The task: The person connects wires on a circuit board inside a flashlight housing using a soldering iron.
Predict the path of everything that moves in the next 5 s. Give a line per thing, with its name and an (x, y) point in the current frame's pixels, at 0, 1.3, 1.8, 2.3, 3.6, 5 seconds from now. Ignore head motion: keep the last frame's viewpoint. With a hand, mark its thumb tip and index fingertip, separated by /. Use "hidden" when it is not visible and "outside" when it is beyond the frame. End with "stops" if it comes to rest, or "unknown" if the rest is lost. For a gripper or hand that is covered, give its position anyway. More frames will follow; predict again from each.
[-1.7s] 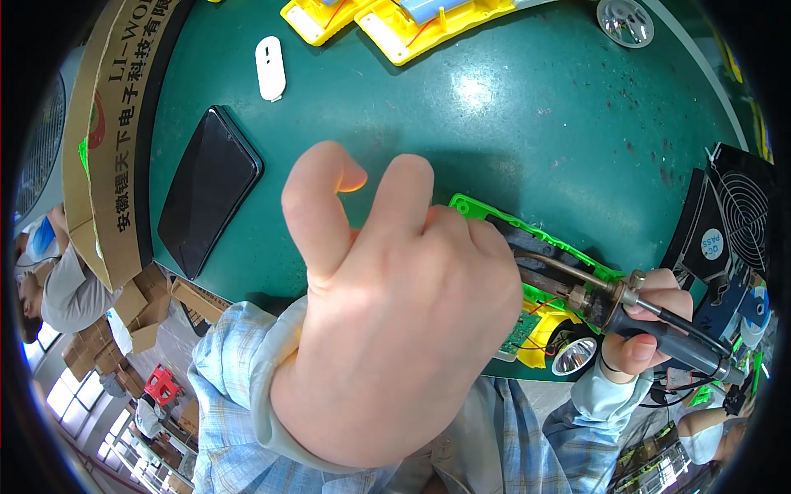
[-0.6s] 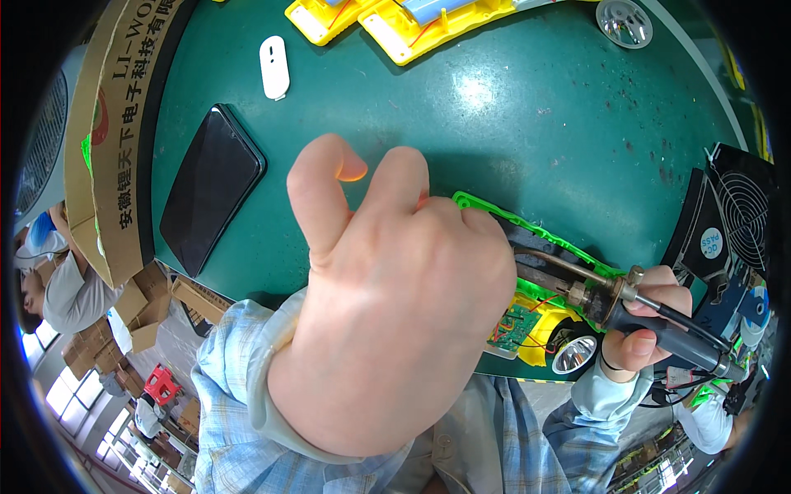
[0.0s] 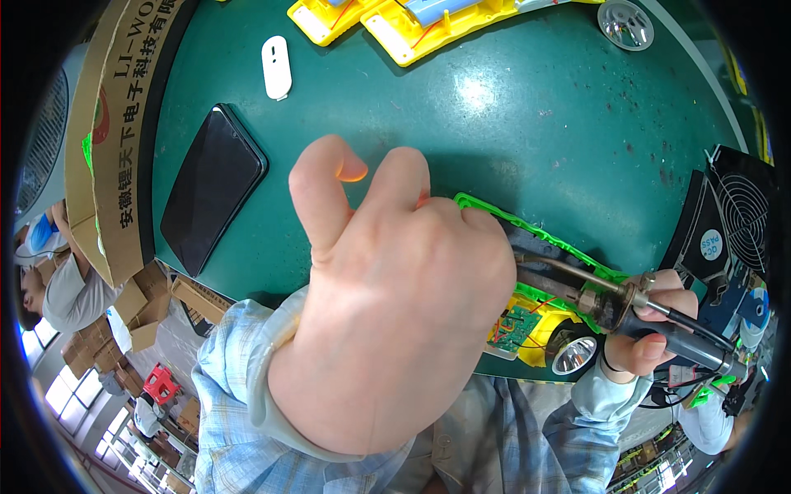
left hand: (431, 256)/(436, 259) (439, 255)/(443, 254) (438, 256)/(444, 255) (439, 263)/(439, 257) (462, 284)/(455, 290) (460, 271)/(454, 291)
right hand: (641, 368)/(639, 304) (658, 350)/(641, 304) (653, 350)/(641, 300) (625, 356)/(631, 300) (635, 352)/(632, 299) (620, 354)/(627, 300)

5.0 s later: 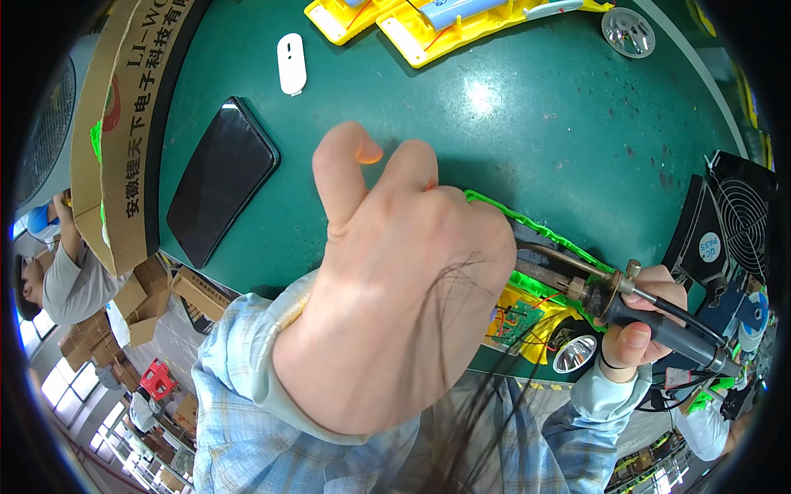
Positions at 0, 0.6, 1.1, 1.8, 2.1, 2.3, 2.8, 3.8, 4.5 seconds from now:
soldering iron with gray handle: (623, 306) (622, 306) (629, 308) (638, 323) (667, 309) (710, 297) (695, 240) (683, 261) (688, 273)
left hand: (468, 262)/(462, 282) (441, 246)/(447, 250) (441, 249)/(447, 251) (439, 252)/(441, 253) (434, 235)/(437, 233) (524, 193)/(545, 177) (519, 255)/(522, 221) unknown
right hand: (620, 349)/(626, 297) (627, 343)/(628, 296) (632, 344)/(629, 298) (650, 367)/(644, 308) (689, 349)/(680, 288) (703, 291)/(708, 267) (689, 229)/(686, 208) (676, 248)/(678, 235) (686, 254)/(678, 239)

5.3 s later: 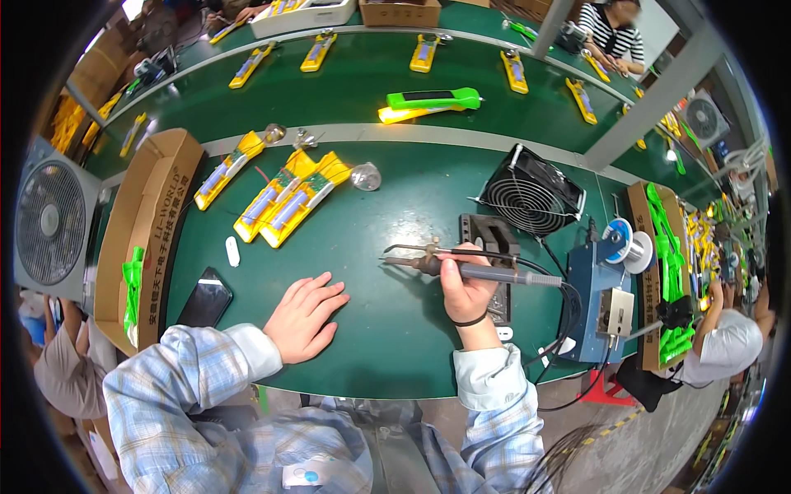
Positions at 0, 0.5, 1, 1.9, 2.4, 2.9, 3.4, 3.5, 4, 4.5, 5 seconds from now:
soldering iron with gray handle: (463, 269) (462, 269) (471, 261) (441, 201) (452, 212) (428, 216) (419, 221) (422, 221) (424, 223) (458, 255) (461, 241)
yellow flashlight housing with battery and circuit board: (304, 201) (304, 201) (304, 201) (304, 201) (304, 201) (304, 201) (304, 201) (309, 189) (319, 212) (327, 246) (349, 284)
left hand: (329, 326)/(343, 298) (326, 328)/(340, 301) (335, 321)/(346, 297) (340, 310)/(347, 284) (341, 312)/(347, 284) (329, 319)/(335, 298) (299, 242)/(287, 206) (300, 229)/(287, 189) (310, 236)/(297, 217) (315, 274)/(311, 237) (338, 276)/(342, 269)
right hand: (443, 263)/(442, 255) (441, 264)/(438, 258) (458, 252)/(454, 251) (431, 192)/(430, 186) (436, 203)/(433, 197) (413, 216)/(413, 210) (400, 221)/(399, 216) (404, 220)/(403, 215) (404, 221)/(402, 217) (419, 249)/(422, 241) (463, 239)/(460, 223)

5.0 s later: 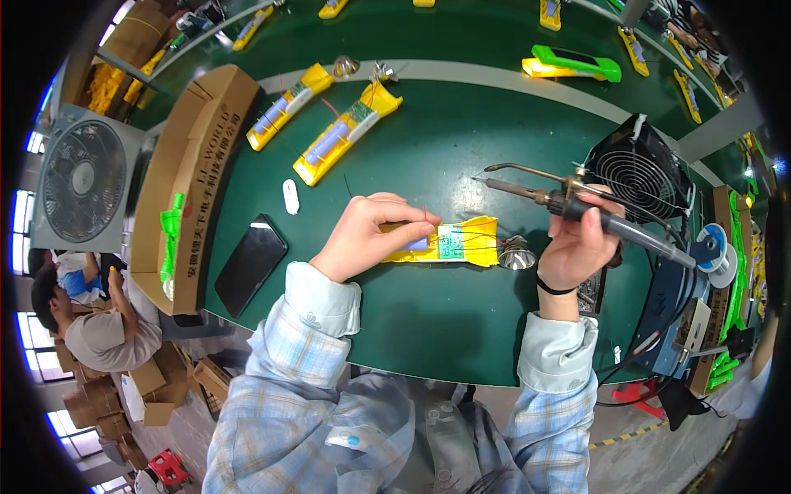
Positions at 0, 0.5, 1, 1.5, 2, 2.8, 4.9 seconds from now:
soldering iron with gray handle: (587, 215) (625, 242) (571, 262) (565, 259) (556, 257) (559, 260) (562, 255)
yellow flashlight housing with battery and circuit board: (439, 243) (451, 256) (457, 259) stops
left hand: (428, 232)/(432, 223) (439, 269)/(439, 260) stops
right hand: (592, 213)/(587, 193) (657, 267)/(640, 233) (584, 266)/(598, 258) (589, 260)/(582, 244) (577, 258)/(571, 245) (583, 255)/(576, 246) (592, 253)/(580, 241)

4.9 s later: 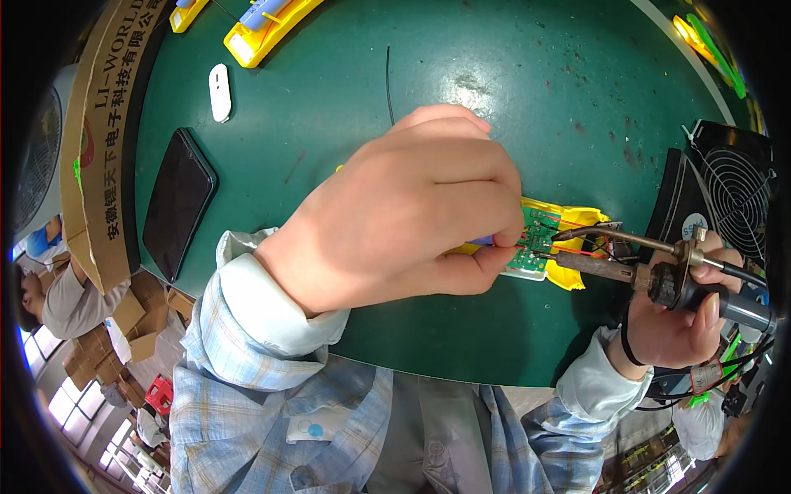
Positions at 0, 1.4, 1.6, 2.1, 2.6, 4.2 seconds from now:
soldering iron with gray handle: (672, 288) (686, 294) (690, 295) (689, 303) (683, 306) (668, 297)
left hand: (480, 250)/(490, 237) (370, 106)/(354, 106) (436, 162)/(444, 127) (467, 290)/(490, 280) (463, 265)/(480, 269) (469, 260)/(490, 268)
right hand: (714, 322)/(697, 278) (723, 331)/(710, 288) (726, 329)/(711, 290) (728, 331)/(712, 295) (724, 332)/(710, 299) (708, 327)/(694, 289)

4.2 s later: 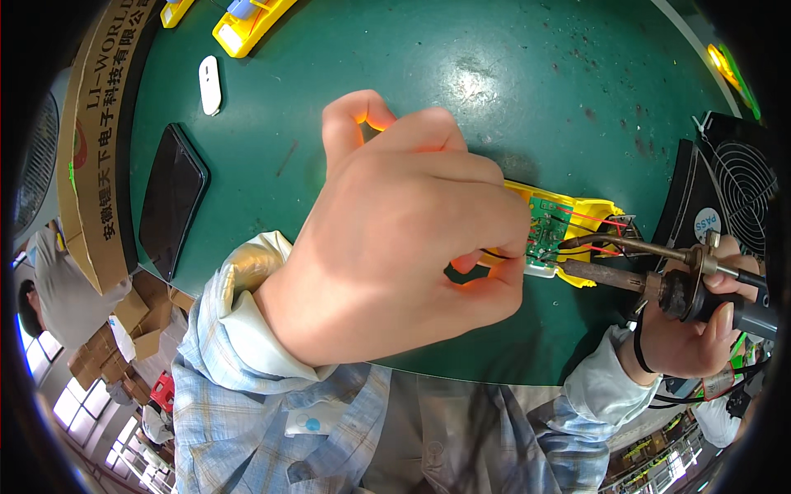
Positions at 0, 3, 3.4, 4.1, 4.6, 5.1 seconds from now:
right hand: (723, 329)/(709, 287) (721, 351)/(706, 299) (719, 347)/(704, 296) (728, 354)/(712, 306) (717, 336)/(706, 293) (716, 330)/(707, 288)

